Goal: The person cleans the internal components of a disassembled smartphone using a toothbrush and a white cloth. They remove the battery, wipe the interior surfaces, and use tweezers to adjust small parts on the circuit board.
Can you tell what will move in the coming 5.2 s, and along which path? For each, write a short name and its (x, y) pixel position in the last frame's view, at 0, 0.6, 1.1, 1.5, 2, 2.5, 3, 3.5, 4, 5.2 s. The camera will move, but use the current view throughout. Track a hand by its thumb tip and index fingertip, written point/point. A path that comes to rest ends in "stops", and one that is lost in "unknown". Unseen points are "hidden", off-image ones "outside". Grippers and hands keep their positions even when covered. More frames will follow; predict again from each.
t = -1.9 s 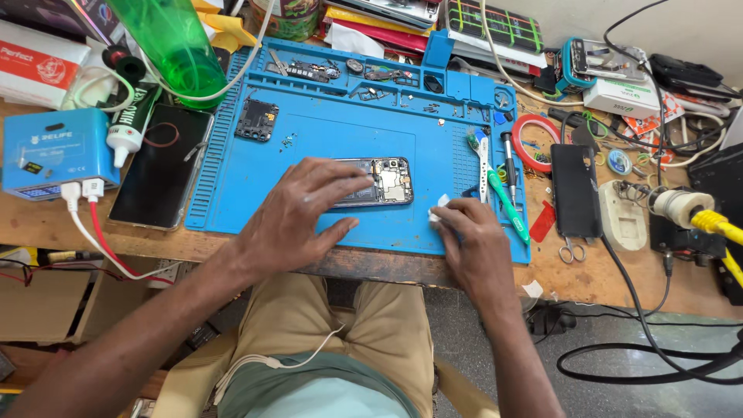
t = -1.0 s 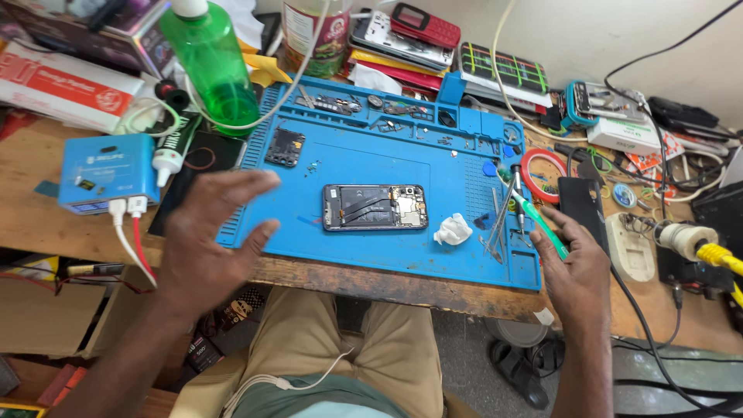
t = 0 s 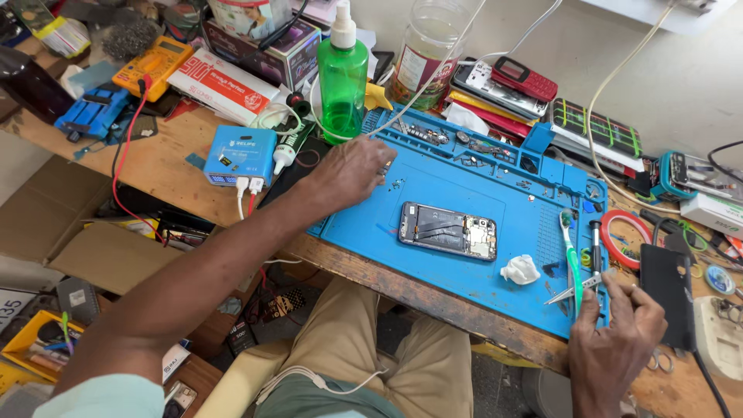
green and white toothbrush: (572, 260) (572, 260) (572, 260) (572, 260) (572, 260) (572, 260) (572, 260) (572, 260) (572, 242) (385, 95)
small black phone cover plate: (381, 170) (402, 152) (468, 230) (472, 242) (467, 246) (470, 236) (378, 178) stops
left hand: (383, 179)/(384, 164) (396, 136)/(393, 134) (468, 199)/(469, 207) (464, 207)/(470, 215) (468, 217)/(468, 220) (469, 213)/(475, 205) (380, 159)/(388, 151) (417, 210)/(433, 187) (410, 225)/(427, 191) (378, 71)/outside
right hand: (588, 298)/(607, 285) (604, 300)/(623, 287) (491, 242)/(498, 222) (491, 255)/(494, 240) (485, 258)/(489, 243) (498, 256)/(502, 239) (565, 280)/(578, 276) (556, 268)/(567, 277) (564, 248)/(574, 252) (379, 61)/(375, 33)

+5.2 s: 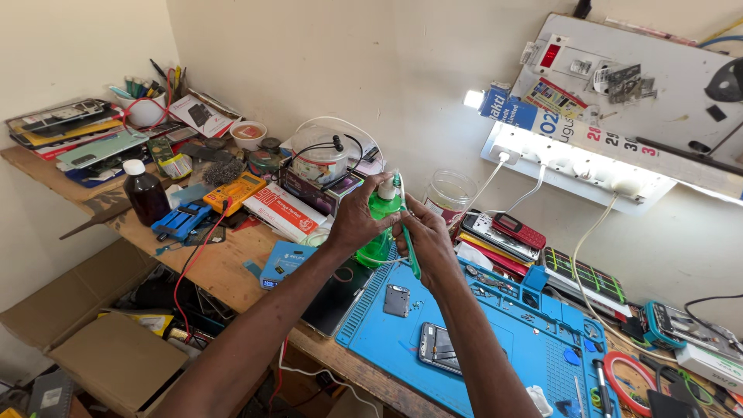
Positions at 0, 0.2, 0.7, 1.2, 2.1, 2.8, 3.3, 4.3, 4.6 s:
green and white toothbrush: (407, 232) (409, 232) (409, 229) (411, 223) (526, 386) (513, 357) (514, 361) (514, 355) (515, 379)
left hand: (401, 216)/(390, 172) (400, 218)/(389, 172) (399, 214)/(389, 172) (398, 214)/(386, 169) (468, 375)/(488, 330) (468, 367)/(494, 351) (468, 369)/(494, 337) (470, 371)/(490, 335) (468, 371)/(487, 333)
right hand: (402, 211)/(399, 193) (404, 210)/(398, 191) (405, 207)/(397, 189) (408, 205)/(404, 188) (523, 414)/(524, 383) (509, 405)/(512, 372) (509, 404)/(513, 372) (509, 370)/(513, 351) (511, 405)/(515, 377)

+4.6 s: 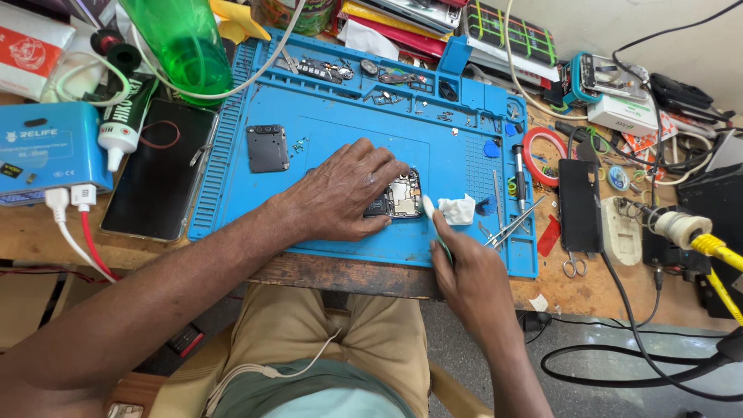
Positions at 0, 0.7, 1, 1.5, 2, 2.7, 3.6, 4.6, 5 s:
green and white toothbrush: (445, 246) (436, 207) (470, 182) (459, 181) (459, 181) (476, 187) (429, 202) (448, 175) (450, 177)
left hand: (383, 222)/(402, 170) (384, 224)/(401, 170) (383, 224)/(397, 169) (379, 226)/(390, 170) (379, 226)/(393, 171) (380, 226)/(393, 171) (382, 228)/(394, 169) (379, 228)/(391, 161) (376, 232)/(389, 155)
right hand: (433, 244)/(436, 211) (426, 200)/(426, 172) (476, 184)/(478, 169) (505, 206)/(504, 192) (414, 203)/(412, 195) (474, 172)/(477, 153) (439, 207)/(426, 178) (457, 179)/(436, 155) (433, 174)/(421, 165)

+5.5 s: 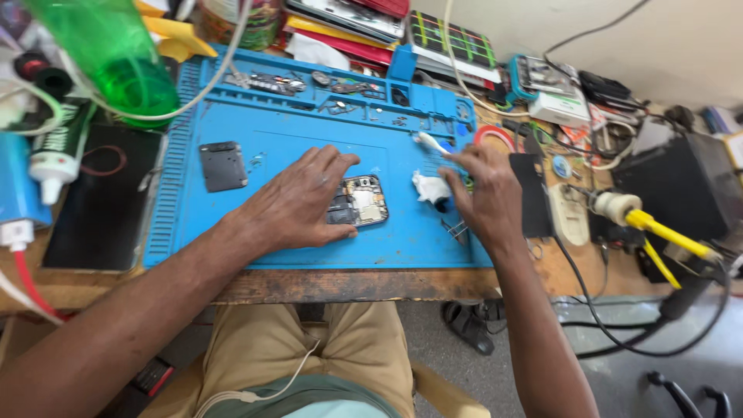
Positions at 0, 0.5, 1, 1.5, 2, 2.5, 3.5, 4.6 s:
green and white toothbrush: (459, 163) (483, 174) stops
crumpled white cloth: (431, 188) (374, 189) (377, 188) (415, 155) (403, 170) (469, 172) (465, 150) (465, 150)
metal tweezers: (475, 223) (475, 223) (475, 223) (475, 223) (475, 223) (475, 223) (468, 314) (418, 232)
left hand: (353, 234)/(356, 161) (362, 233)/(369, 163) (362, 232)/(368, 161) (362, 233)/(368, 161) (360, 234)/(366, 162) (357, 236)/(365, 172) (404, 287)/(407, 297) (371, 231)/(375, 192)
right hand: (446, 171)/(451, 157) (396, 199)/(376, 175) (398, 188)/(377, 174) (418, 163)/(406, 152) (408, 174)/(404, 162) (474, 182)/(478, 169) (428, 321)/(429, 289) (411, 229)/(414, 215)

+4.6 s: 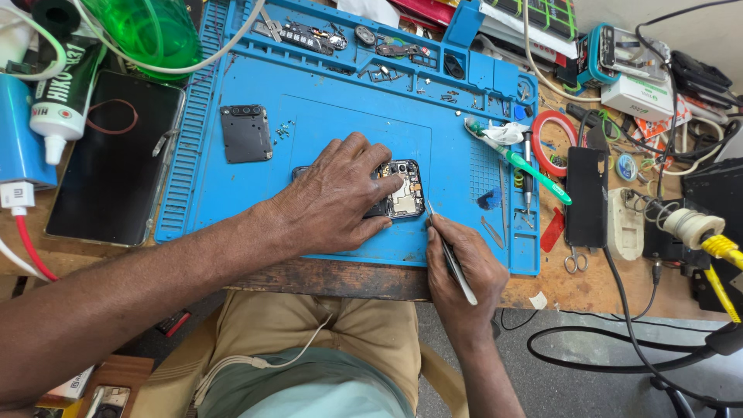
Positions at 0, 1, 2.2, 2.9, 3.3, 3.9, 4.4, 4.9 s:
metal tweezers: (452, 258) (445, 257) (444, 244) (438, 242) (439, 240) (438, 237) (451, 213) (460, 202)
right hand: (434, 231)/(439, 216) (431, 220)/(435, 208) (430, 214)/(435, 200) (426, 203)/(432, 192) (427, 200)/(432, 191) (425, 193)/(430, 182) (432, 183)/(432, 173) (436, 180)/(433, 169)

